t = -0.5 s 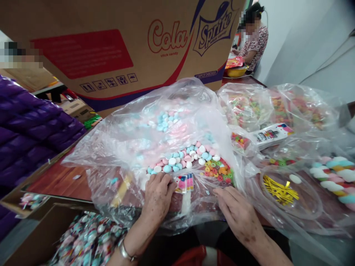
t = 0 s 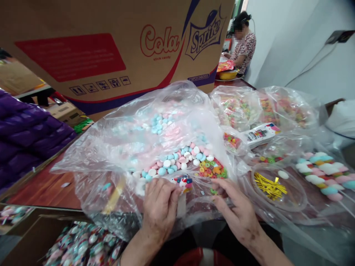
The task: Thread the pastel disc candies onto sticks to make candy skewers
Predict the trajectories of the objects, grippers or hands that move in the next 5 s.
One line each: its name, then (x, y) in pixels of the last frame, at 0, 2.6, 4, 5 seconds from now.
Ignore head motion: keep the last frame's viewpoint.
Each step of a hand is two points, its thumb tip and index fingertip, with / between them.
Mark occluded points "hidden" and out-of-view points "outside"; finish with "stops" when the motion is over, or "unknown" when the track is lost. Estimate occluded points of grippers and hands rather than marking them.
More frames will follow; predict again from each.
clear printed candy wrapper: (179, 184) (209, 184) (205, 192) (212, 201)
pastel candy skewer with pink end: hidden (331, 169) (252, 189) (234, 193)
left hand: (176, 189)/(179, 194) (205, 184)/(203, 193) (206, 186)/(201, 195) (218, 207)/(216, 211)
right hand: (214, 196)/(210, 184) outside (323, 208)/(305, 196) (288, 190)/(279, 195)

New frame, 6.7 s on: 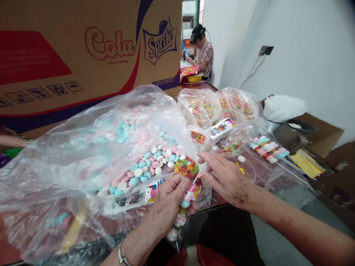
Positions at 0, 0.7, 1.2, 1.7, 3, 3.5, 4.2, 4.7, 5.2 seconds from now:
clear printed candy wrapper: (181, 213) (181, 206) (173, 229) (172, 220) (165, 197) (162, 206) (160, 208) (162, 210) (180, 218)
pastel candy skewer with pink end: (181, 213) (181, 206) (173, 229) (172, 220) (165, 197) (162, 206) (160, 208) (162, 210) (180, 218)
left hand: (192, 179)/(192, 191) (184, 178)/(185, 183) (190, 203)/(195, 217) (192, 197)/(189, 212) (172, 186)/(169, 196) (171, 188)/(169, 201) (170, 188)/(169, 200) (172, 188)/(171, 198) (189, 190)/(187, 198)
right hand: (202, 176)/(193, 164) (185, 186)/(190, 190) (191, 199)/(187, 201) (196, 185)/(192, 192) (234, 163)/(233, 167) (228, 160)/(225, 162) (234, 165)/(229, 164) (233, 158)/(228, 159) (190, 185)/(191, 194)

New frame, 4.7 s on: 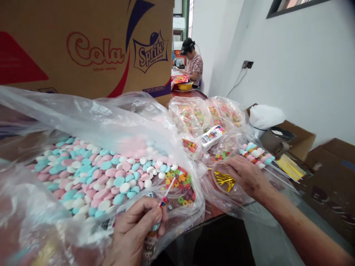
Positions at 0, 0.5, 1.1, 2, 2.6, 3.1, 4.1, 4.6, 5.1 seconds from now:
clear printed candy wrapper: (152, 235) (173, 242) (170, 242) outside outside (150, 247) (149, 205) hidden hidden
pastel candy skewer with pink end: (152, 235) (173, 242) (170, 242) outside outside (150, 247) (149, 205) hidden hidden
gold twist tie: hidden (181, 202) (179, 205) hidden hidden hidden (143, 239) hidden hidden
left hand: (164, 207)/(163, 219) (182, 208)/(181, 217) (177, 205)/(174, 213) (183, 257)/(188, 255) (176, 252)/(180, 253) (181, 210)/(184, 209) (128, 206)/(152, 214) unknown
right hand: (226, 168)/(221, 169) (184, 201)/(185, 211) (183, 205)/(184, 217) (186, 255)/(186, 254) (184, 240)/(180, 244) (187, 202)/(179, 209) (159, 223)/(154, 236) outside (182, 218)/(174, 217)

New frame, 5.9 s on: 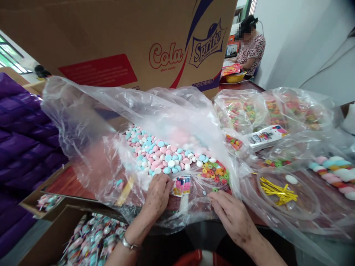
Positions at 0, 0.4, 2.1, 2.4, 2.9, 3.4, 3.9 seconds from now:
clear printed candy wrapper: (176, 185) (180, 183) (228, 185) (228, 192) (209, 201) (194, 208) (183, 203)
white disc candy: (291, 179) (291, 179) (291, 179) (291, 179) (291, 179) (322, 163) (198, 157)
right hand: (215, 201)/(207, 199) (216, 196)/(209, 189) (236, 185)/(233, 192) (234, 191)/(236, 199) (296, 174)/(286, 175) (320, 169)/(313, 157) (200, 163)/(195, 164)

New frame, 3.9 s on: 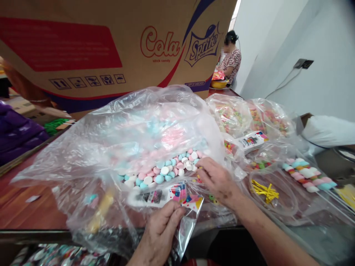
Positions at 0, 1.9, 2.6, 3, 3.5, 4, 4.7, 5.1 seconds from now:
clear printed candy wrapper: (186, 220) hidden (199, 205) (200, 206) (204, 209) (203, 204) stops
pastel candy skewer with white end: hidden (315, 170) (242, 185) (244, 193) (248, 198) (244, 194) (243, 189) (247, 185)
right hand: (200, 170)/(194, 171) outside/(349, 202) (298, 196)/(286, 190) (304, 202)/(290, 195) (308, 203)/(293, 195) (296, 197)/(283, 192) (293, 188)/(284, 189) (300, 183)/(290, 186)

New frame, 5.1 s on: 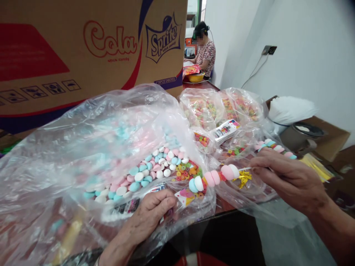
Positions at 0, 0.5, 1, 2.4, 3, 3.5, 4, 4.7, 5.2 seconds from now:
clear printed candy wrapper: (175, 206) (175, 204) (175, 204) (178, 217) (179, 234) (187, 262) (177, 244) (173, 233) (183, 241)
pastel candy skewer with white end: (214, 178) (211, 178) (211, 182) (198, 195) (199, 200) (198, 225) (190, 225) (186, 214) (189, 224)
left hand: (176, 198)/(176, 218) (174, 195)/(177, 216) (175, 194)/(177, 217) (187, 206)/(187, 213) (199, 216)/(199, 208) (207, 237)/(203, 211) (202, 265)/(198, 236) (199, 251)/(194, 223) (213, 247)/(208, 218)
right hand: (255, 168)/(248, 172) (250, 171)/(243, 174) (251, 173)/(245, 176) (231, 175)/(235, 186) (228, 173)/(231, 183) (221, 187)/(227, 197) (217, 189)/(221, 199) (215, 184)/(221, 194) (202, 210)/(212, 217)

